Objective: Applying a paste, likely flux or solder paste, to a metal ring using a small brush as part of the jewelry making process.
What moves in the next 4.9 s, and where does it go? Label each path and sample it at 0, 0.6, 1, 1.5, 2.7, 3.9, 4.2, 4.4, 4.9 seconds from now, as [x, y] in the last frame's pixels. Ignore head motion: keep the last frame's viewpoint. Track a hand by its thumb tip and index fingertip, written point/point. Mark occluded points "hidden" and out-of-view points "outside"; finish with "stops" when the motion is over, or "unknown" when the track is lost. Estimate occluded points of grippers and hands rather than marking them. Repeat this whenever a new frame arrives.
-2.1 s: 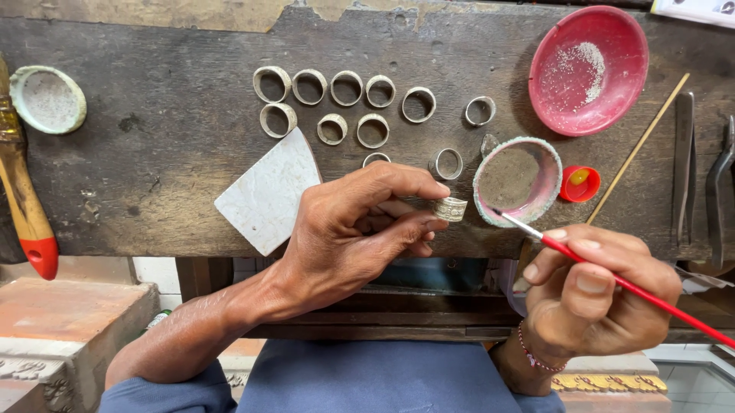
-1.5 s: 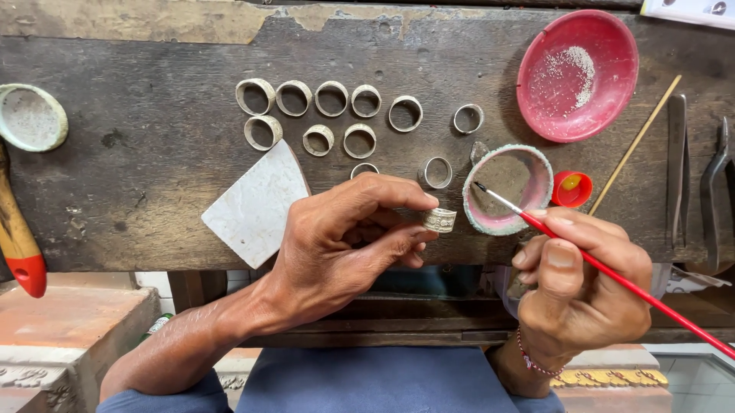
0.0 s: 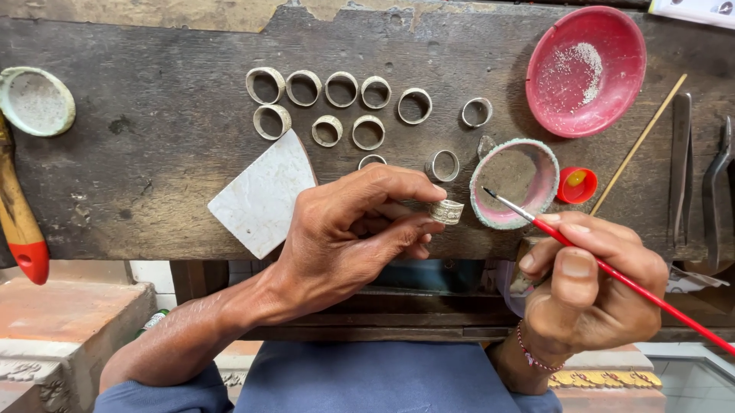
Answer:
thin red paintbrush: [609, 272] [596, 293] [593, 292] [592, 291] [592, 300] stops
right hand: [577, 248]/[576, 236] [575, 281]/[570, 267] [569, 278]/[565, 265] [566, 277]/[564, 265] [563, 277]/[564, 271] [559, 275]/[563, 266] [561, 273]/[564, 269] [559, 275]/[564, 267] [562, 277]/[568, 272]

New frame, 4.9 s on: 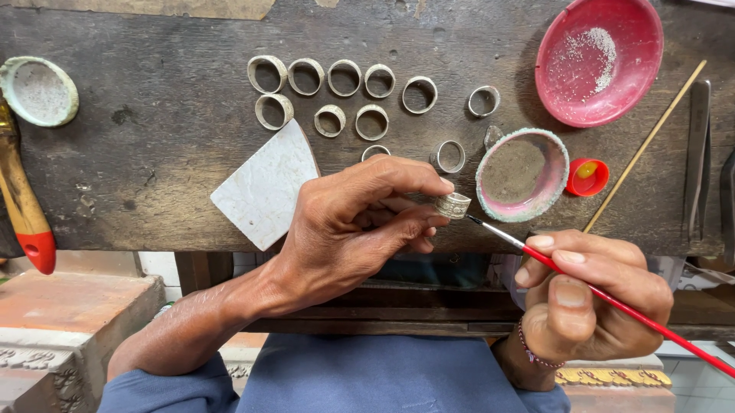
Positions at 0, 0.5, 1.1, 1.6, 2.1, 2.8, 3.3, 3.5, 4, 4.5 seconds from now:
thin red paintbrush: [602, 295] [600, 295] [609, 301] [606, 305] [599, 305] [612, 302] [628, 252] [624, 250] [618, 249] [633, 283]
right hand: [570, 270]/[576, 265] [571, 271]/[573, 265] [587, 283]/[592, 274] [579, 285]/[579, 275] [567, 281]/[570, 273] [588, 282]/[587, 271] [590, 224]/[585, 216] [583, 220]/[583, 211] [578, 216]/[578, 208] [599, 260]/[604, 248]

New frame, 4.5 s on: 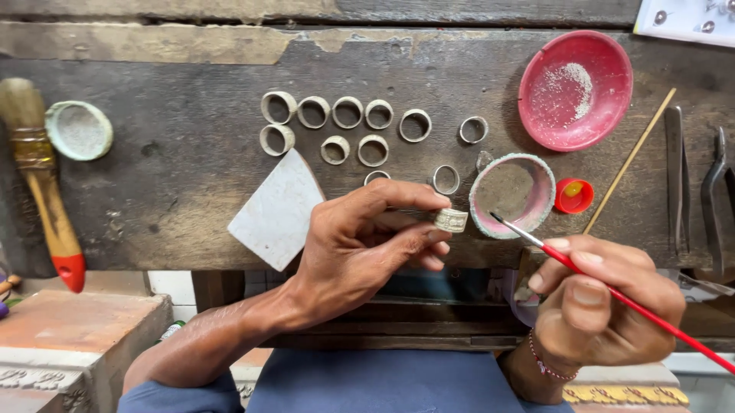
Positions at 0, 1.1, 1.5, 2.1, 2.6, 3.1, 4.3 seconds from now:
thin red paintbrush: [618, 295] [596, 317] [594, 316] [594, 316] [593, 316] [591, 315] [597, 311]
right hand: [586, 274]/[591, 262] [559, 289]/[563, 282] [557, 287]/[562, 281] [558, 290]/[562, 283] [560, 290]/[561, 286] [558, 289]/[559, 282] [568, 293]/[569, 280]

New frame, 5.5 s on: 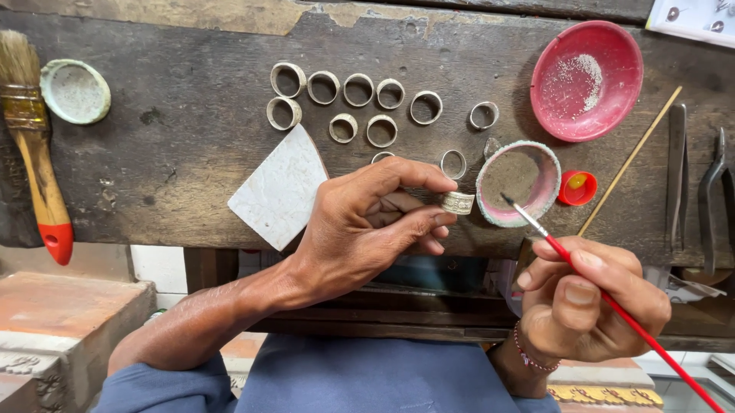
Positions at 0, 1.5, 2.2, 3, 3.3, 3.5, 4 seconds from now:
thin red paintbrush: [609, 302] [609, 277] [620, 265] [611, 249] [607, 248] [608, 246] [614, 261]
right hand: [585, 279]/[590, 265] [583, 259]/[593, 248] [581, 231]/[585, 229] [576, 217]/[581, 213] [569, 216]/[576, 210] [574, 214]/[579, 212] [593, 242]/[596, 238]

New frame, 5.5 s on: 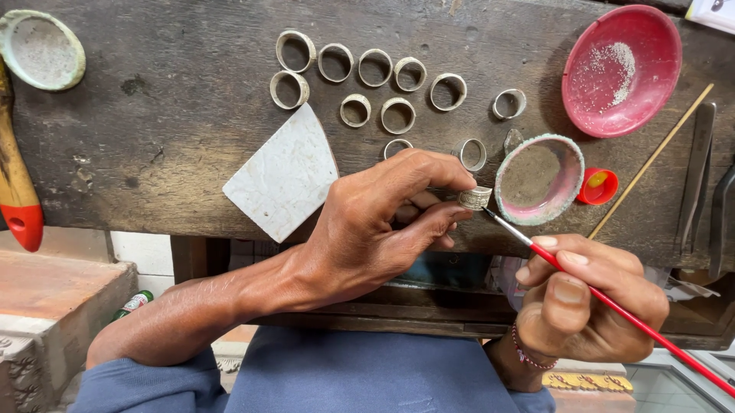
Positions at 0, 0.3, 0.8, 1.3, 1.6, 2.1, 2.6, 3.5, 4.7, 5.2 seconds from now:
thin red paintbrush: [605, 299] [605, 298] [605, 296] [638, 261] [629, 255] [624, 251] [631, 290] [609, 290] stops
right hand: [574, 271]/[574, 264] [572, 266]/[574, 263] [571, 266]/[574, 261] [602, 228]/[606, 221] [596, 219]/[600, 217] [592, 220]/[594, 215] [609, 265]/[613, 260] [572, 261]/[578, 254] [581, 263]/[585, 260] [577, 260]/[581, 255]

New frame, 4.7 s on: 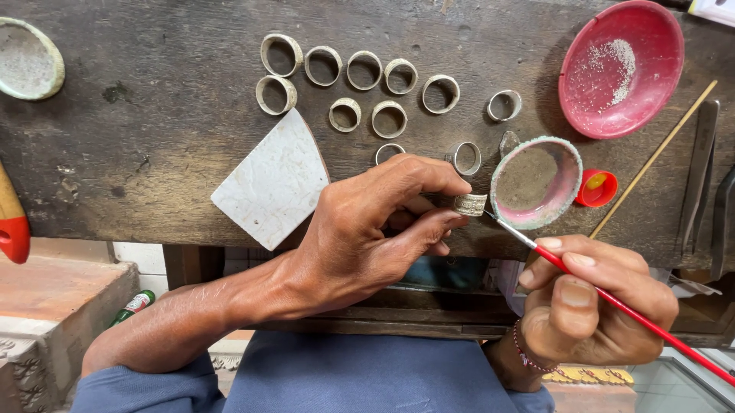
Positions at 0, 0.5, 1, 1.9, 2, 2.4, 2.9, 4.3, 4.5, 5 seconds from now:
thin red paintbrush: [611, 298] [610, 297] [616, 298] [629, 265] [625, 263] [625, 264] [635, 289] [611, 303] stops
right hand: [579, 270]/[583, 267] [575, 267]/[579, 262] [585, 273]/[590, 267] [590, 228]/[593, 218] [587, 228]/[590, 219] [586, 227]/[591, 220] [597, 260]/[601, 254] [573, 269]/[578, 269] stops

